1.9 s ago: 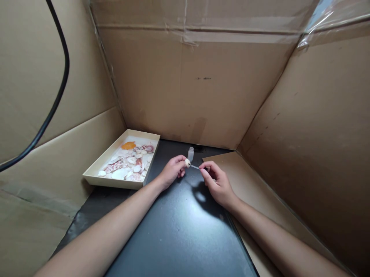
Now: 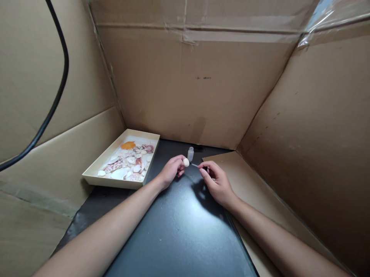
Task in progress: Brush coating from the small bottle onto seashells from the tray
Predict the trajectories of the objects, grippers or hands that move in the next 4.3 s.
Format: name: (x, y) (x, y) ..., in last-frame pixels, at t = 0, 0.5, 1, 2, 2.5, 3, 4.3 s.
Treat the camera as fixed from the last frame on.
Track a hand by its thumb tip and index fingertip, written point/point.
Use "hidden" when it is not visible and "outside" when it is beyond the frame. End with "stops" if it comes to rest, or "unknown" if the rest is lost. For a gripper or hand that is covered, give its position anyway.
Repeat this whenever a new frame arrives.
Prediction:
left hand: (184, 163)/(184, 165) (184, 164)/(184, 165) (187, 163)/(186, 163) (187, 164)/(186, 164) (193, 162)/(190, 164) (193, 161)/(190, 165) (193, 167)/(190, 169)

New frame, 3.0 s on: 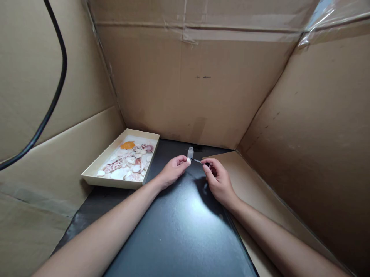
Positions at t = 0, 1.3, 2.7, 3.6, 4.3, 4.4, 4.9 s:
left hand: (193, 161)/(190, 165) (193, 167)/(190, 169) (191, 164)/(189, 166) (189, 163)/(187, 165) (186, 161)/(185, 164) stops

